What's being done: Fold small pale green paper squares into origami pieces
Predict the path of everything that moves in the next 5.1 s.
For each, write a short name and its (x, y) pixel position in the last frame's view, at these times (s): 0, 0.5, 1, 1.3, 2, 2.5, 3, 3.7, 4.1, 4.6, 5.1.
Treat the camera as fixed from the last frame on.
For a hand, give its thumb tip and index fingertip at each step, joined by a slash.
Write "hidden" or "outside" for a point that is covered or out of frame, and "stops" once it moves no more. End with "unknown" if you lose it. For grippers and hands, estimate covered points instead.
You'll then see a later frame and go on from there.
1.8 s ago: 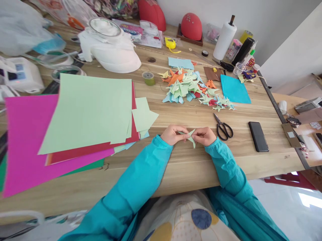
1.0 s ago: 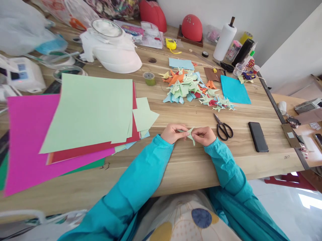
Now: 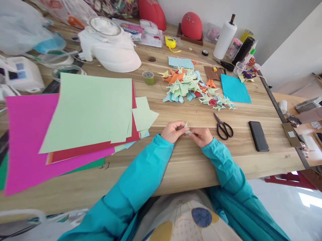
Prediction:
pale green folded origami piece: (187, 129) (186, 131) (186, 129) (185, 128) (185, 128) (188, 127) stops
left hand: (191, 130)/(187, 131) (189, 125)/(188, 131) (193, 132)/(188, 131) (192, 130)/(188, 132) (192, 131)/(188, 132) (193, 130)/(190, 132) (193, 130)/(187, 133) (189, 124)/(189, 132) (192, 131)/(191, 124) (191, 129)/(189, 128) (191, 130)/(189, 127)
right hand: (188, 135)/(192, 140) (189, 135)/(190, 140) (187, 136)/(191, 140) (189, 134)/(191, 141) (189, 133)/(191, 139) (192, 131)/(193, 136) (192, 130)/(193, 137) (195, 126)/(196, 133) (195, 125)/(195, 130) (190, 130)/(195, 123) (191, 130)/(193, 127)

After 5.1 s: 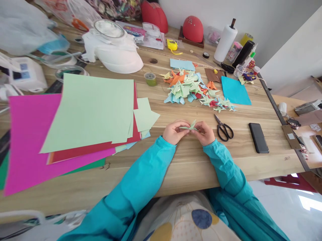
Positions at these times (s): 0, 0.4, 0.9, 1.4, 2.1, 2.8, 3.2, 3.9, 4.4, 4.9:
right hand: (192, 131)/(194, 128) (190, 133)/(194, 129) (192, 132)/(192, 131) (193, 131)/(192, 128) (191, 132)/(193, 130) (193, 131)/(195, 130) (195, 130)/(196, 129) (196, 130)/(195, 129) stops

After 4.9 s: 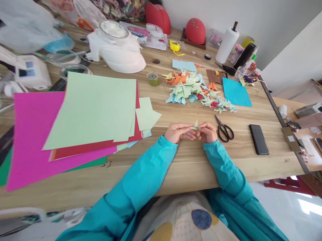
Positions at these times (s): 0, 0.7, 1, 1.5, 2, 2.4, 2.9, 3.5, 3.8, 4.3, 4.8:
left hand: (192, 130)/(195, 126) (191, 130)/(195, 126) (190, 129)/(194, 126) (188, 125)/(193, 122) (195, 132)/(194, 133) (196, 134)/(195, 136) (195, 134)/(192, 137) (195, 134)/(192, 137) (195, 134)/(192, 137) (195, 132)/(192, 133) (193, 131)/(191, 133)
right hand: (199, 129)/(199, 128) (199, 129)/(200, 128) (199, 129)/(199, 128) (199, 129)/(198, 128) (195, 132)/(195, 133) (195, 133)/(198, 129) (195, 133)/(196, 135) (193, 130)/(194, 138) (193, 130)/(195, 138) (193, 129)/(194, 136) (189, 133)/(194, 137)

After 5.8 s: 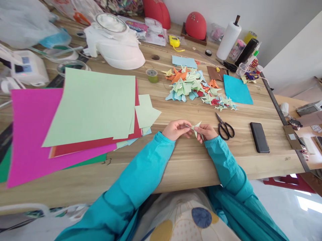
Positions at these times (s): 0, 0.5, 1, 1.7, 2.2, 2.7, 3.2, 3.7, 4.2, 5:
left hand: (193, 130)/(192, 127) (193, 131)/(192, 130) (192, 132)/(193, 131) (191, 131)/(192, 131) (191, 132)/(192, 132) (187, 127)/(190, 125) (194, 126)/(189, 133) (192, 130)/(188, 136) (195, 132)/(191, 138) (195, 131)/(190, 137)
right hand: (194, 128)/(197, 134) (192, 130)/(193, 134) (194, 131)/(194, 135) (193, 131)/(192, 132) (194, 131)/(192, 131) (196, 129)/(194, 130) (194, 130)/(192, 131) (192, 134)/(192, 134) stops

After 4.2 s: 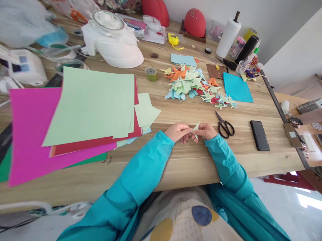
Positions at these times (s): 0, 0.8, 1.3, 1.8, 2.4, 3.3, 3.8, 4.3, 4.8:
left hand: (195, 130)/(191, 136) (195, 130)/(190, 136) (194, 130)/(189, 135) (191, 124)/(189, 130) (191, 129)/(190, 134) (193, 129)/(191, 132) (192, 129)/(190, 132) (190, 127)/(189, 131) (194, 128)/(191, 134)
right hand: (192, 133)/(192, 133) (192, 131)/(192, 134) (193, 130)/(194, 133) (195, 127)/(195, 130) (195, 128)/(195, 130) (195, 128)/(196, 130) (195, 128)/(195, 130) (194, 129)/(194, 130) (193, 131)/(193, 132)

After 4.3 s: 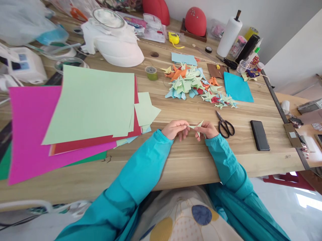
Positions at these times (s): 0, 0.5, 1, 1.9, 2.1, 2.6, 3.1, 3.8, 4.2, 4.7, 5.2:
left hand: (190, 127)/(189, 130) (194, 128)/(191, 133) (194, 129)/(191, 134) (195, 130)/(192, 134) (194, 131)/(194, 135) (194, 129)/(192, 133) (191, 132)/(191, 134) (195, 129)/(191, 133) (195, 128)/(191, 131) (193, 125)/(189, 129) (196, 128)/(194, 129)

